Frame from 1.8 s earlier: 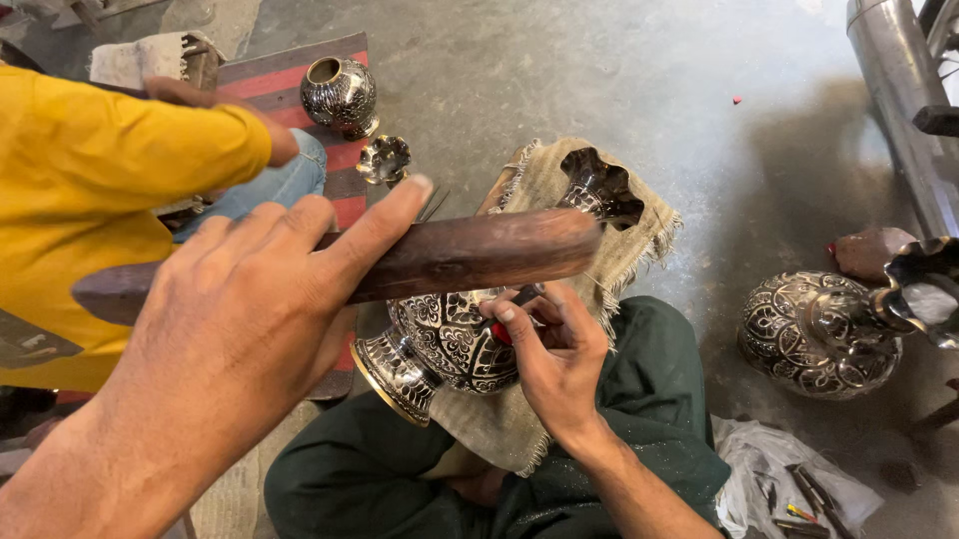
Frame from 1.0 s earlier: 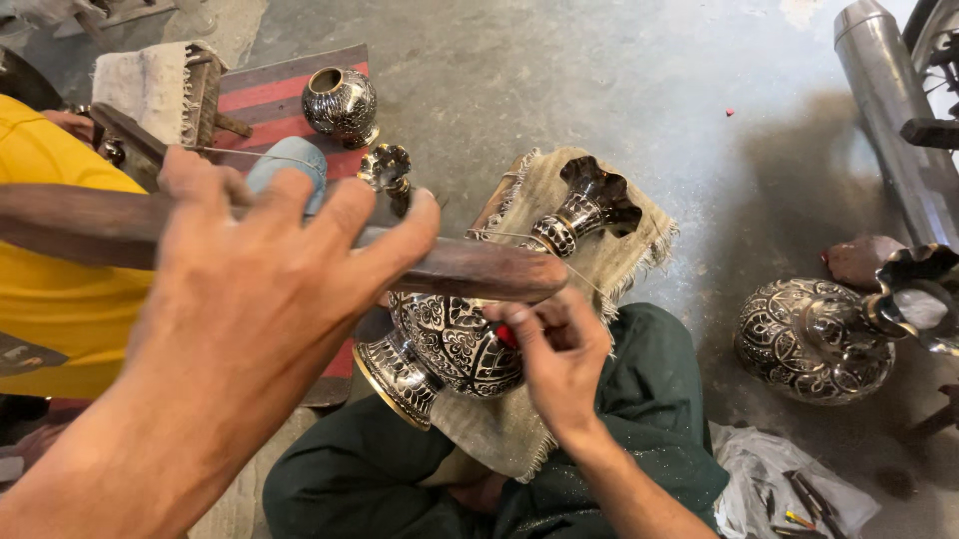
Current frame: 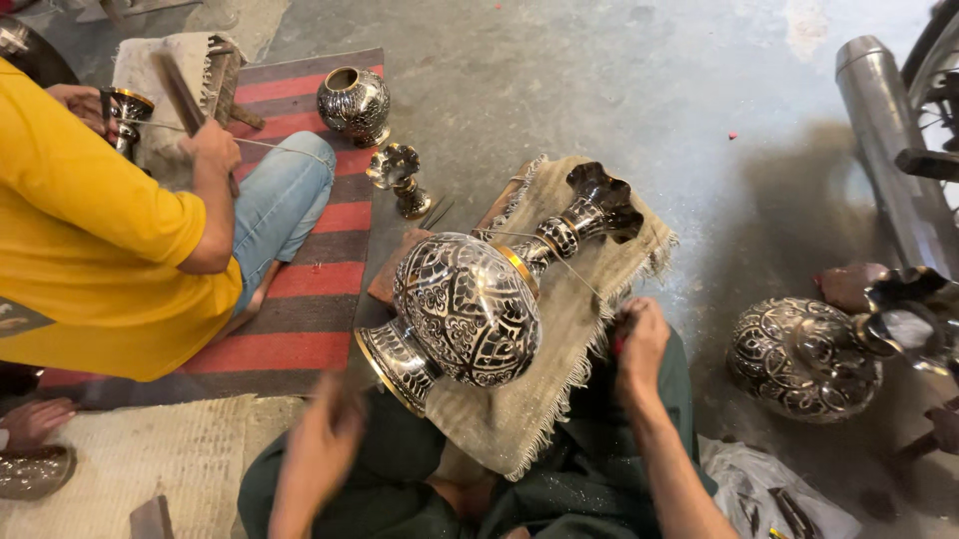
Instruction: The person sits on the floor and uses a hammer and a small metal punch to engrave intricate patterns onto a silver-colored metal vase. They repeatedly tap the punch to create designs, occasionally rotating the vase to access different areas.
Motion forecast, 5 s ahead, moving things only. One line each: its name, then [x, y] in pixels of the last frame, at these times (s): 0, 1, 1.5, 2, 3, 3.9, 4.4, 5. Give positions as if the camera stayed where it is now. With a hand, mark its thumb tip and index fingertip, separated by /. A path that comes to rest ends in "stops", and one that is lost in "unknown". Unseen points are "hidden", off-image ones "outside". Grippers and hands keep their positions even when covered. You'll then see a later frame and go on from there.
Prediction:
engraved silver vase with fluted mouth: [477, 302] [504, 265] [509, 274] [509, 273] [481, 257] [502, 200] [499, 223] [499, 224]
low stool covered with beige cloth: [551, 322] [571, 311] [563, 289] stops
thin white string: [542, 243] [542, 243] [581, 161] hidden hidden [565, 397] [545, 323] [538, 285]
left hand: [359, 399]/[345, 366] [450, 317]/[439, 307] [427, 235]/[426, 222] [550, 186]/[539, 176] [486, 164]/[372, 68] [547, 302]/[582, 331] [511, 363]/[542, 352] [477, 325]/[487, 284]
right hand: [638, 284]/[620, 291] [562, 195]/[558, 209] [626, 125]/[631, 155] [520, 82]/[535, 103] [552, 197]/[533, 204] [619, 422]/[610, 411] [589, 272]/[580, 264] [539, 274]/[531, 261]

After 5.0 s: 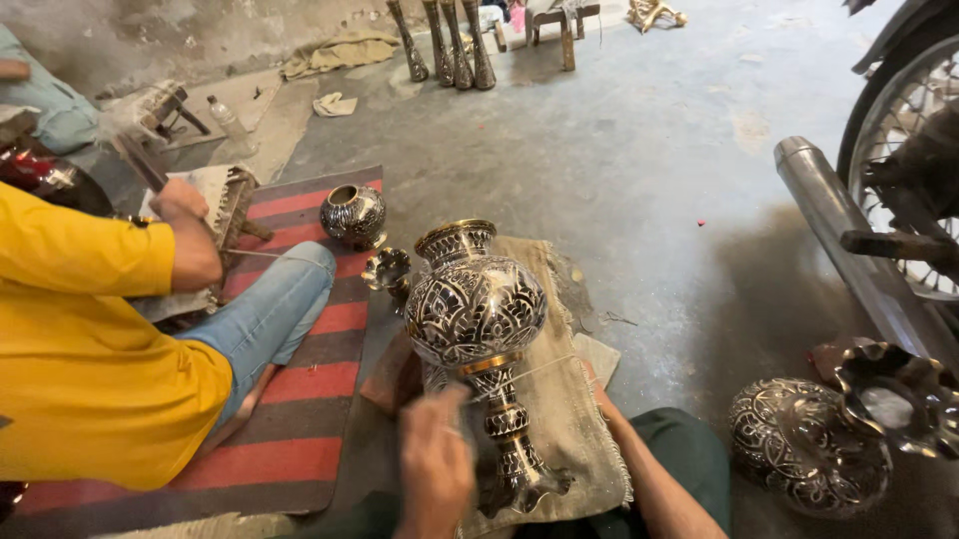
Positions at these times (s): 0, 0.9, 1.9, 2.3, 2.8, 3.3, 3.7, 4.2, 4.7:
dark wooden mallet stick: hidden hidden hidden hidden [363, 487] [368, 412] [363, 394] [361, 385] [347, 386]
small metal punch with red band: hidden hidden [551, 335] [493, 304] [438, 330] [436, 333] [434, 335] [440, 315] [427, 329]
thin white string: [517, 380] [509, 402] stops
left hand: [453, 425]/[461, 384] [547, 498]/[536, 498] outside/[403, 527] outside [421, 516]/[390, 480] [382, 448]/[335, 394] [375, 432]/[325, 374] [375, 426]/[324, 362] [362, 426]/[311, 367]
right hand: [517, 368]/[510, 356] [521, 381]/[513, 363] [554, 332]/[542, 325] [501, 321]/[488, 304] [451, 344]/[438, 325] [444, 349]/[427, 331] [447, 350]/[439, 340] [447, 332]/[436, 312] [439, 345]/[428, 324]

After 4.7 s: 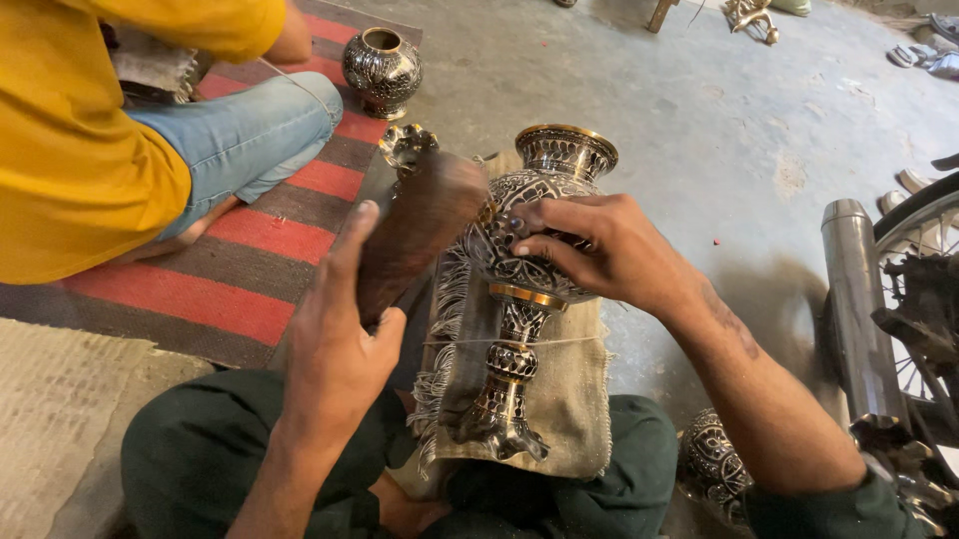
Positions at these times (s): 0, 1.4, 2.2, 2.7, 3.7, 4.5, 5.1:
dark wooden mallet stick: [402, 258] [393, 247] [384, 253] [406, 259] [403, 218] [412, 197] [405, 190]
small metal punch with red band: [518, 229] [513, 229] [510, 224] [538, 212] [529, 200] [526, 207] [521, 200]
left hand: [392, 311]/[376, 214] [387, 292]/[363, 202] [365, 300]/[370, 206] [400, 315]/[385, 214] [374, 276]/[376, 169] [385, 250]/[397, 151] [389, 242]/[382, 136]
right hand: [526, 254]/[520, 224] [522, 250]/[511, 226] [517, 246]/[509, 227] [538, 236]/[531, 212] [526, 225]/[521, 196] [527, 227]/[519, 203] [527, 218]/[521, 195]

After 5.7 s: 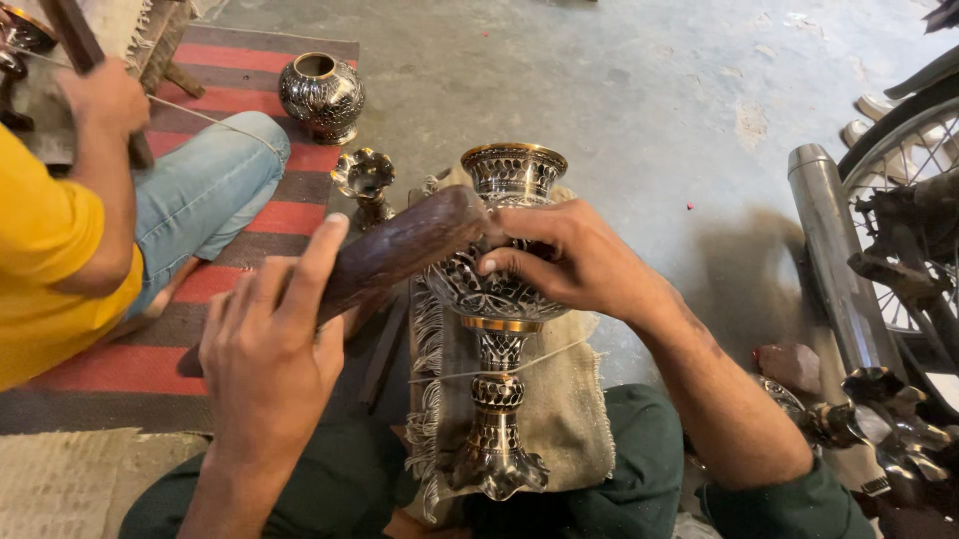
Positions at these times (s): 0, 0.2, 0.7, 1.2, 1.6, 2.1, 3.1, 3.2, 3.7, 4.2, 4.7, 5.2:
dark wooden mallet stick: [352, 274] [357, 267] [309, 255] [357, 282] [362, 229] [345, 255] [361, 233] [347, 237] [374, 224] [374, 235] [355, 236] [321, 248]
small metal punch with red band: [485, 246] [482, 242] [475, 243] [515, 234] [512, 237] [515, 229] [509, 240] [513, 244] [510, 232] [513, 235] [514, 239] [524, 235]
left hand: [353, 315]/[325, 219] [349, 305]/[324, 213] [338, 297]/[302, 205] [351, 339]/[327, 241] [351, 302]/[345, 184] [319, 305]/[332, 203] [348, 284]/[358, 170] [333, 278]/[353, 172] [358, 270]/[358, 165] [341, 273]/[362, 175] [340, 280]/[367, 174] [317, 285]/[339, 192]
right hand: [486, 263]/[476, 247] [486, 260]/[471, 241] [485, 269]/[470, 245] [512, 251]/[502, 220] [509, 255]/[499, 223] [507, 246]/[498, 216] [509, 248]/[498, 230] [509, 247]/[497, 229] [508, 247]/[499, 224] [507, 247]/[496, 218] [509, 248]/[497, 228] [519, 246]/[505, 226]

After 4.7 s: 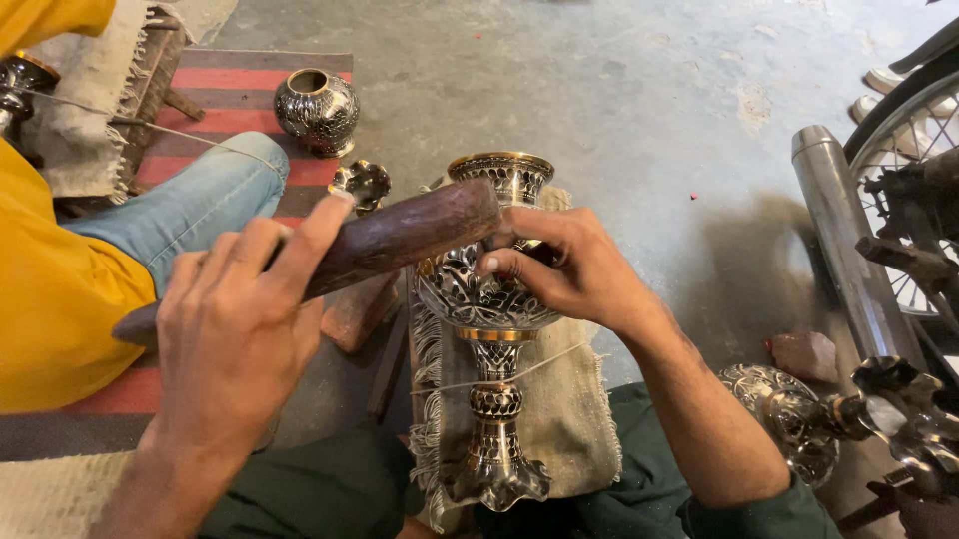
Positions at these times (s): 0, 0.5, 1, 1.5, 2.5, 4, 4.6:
dark wooden mallet stick: [333, 258] [304, 269] [338, 247] [370, 198] [356, 202] [378, 177] [336, 227]
small metal punch with red band: [494, 249] [504, 244] [518, 241] [514, 248] [517, 241] [518, 239] [575, 226]
left hand: [323, 300]/[337, 197] [303, 305]/[318, 213] [325, 305]/[319, 193] [317, 245]/[383, 149] [325, 249]/[368, 131] [334, 248]/[373, 136] [307, 276]/[327, 175]
right hand: [490, 257]/[478, 238] [499, 256]/[485, 236] [511, 256]/[504, 224] [510, 258]/[501, 230] [506, 255]/[504, 234] [509, 250]/[504, 224] [565, 226]/[561, 205]

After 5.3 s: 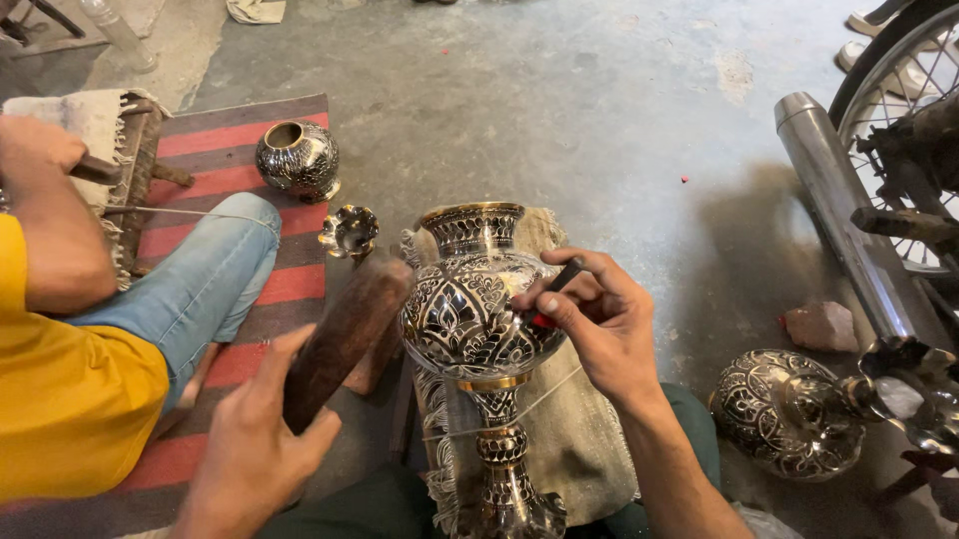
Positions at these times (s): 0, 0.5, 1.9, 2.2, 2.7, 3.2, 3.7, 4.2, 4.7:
dark wooden mallet stick: [333, 352] [344, 395] [384, 228] [341, 241] [376, 237] [339, 237] [387, 224] [341, 228] [381, 205]
small metal punch with red band: [556, 289] [540, 274] [514, 285] [516, 276] stops
left hand: [334, 409]/[307, 328] [413, 405]/[394, 388] [335, 286]/[396, 173] [316, 296]/[352, 181] [335, 289]/[383, 179] [342, 279]/[388, 182] [340, 269]/[394, 177] [348, 267]/[394, 167] [348, 260]/[383, 153]
right hand: [545, 298]/[546, 261] [533, 280]/[526, 251] [507, 298]/[502, 268] [510, 284]/[502, 257] [506, 287]/[502, 252] [508, 285]/[502, 252] [509, 283]/[501, 262] [507, 283]/[502, 267] [509, 286]/[505, 270]

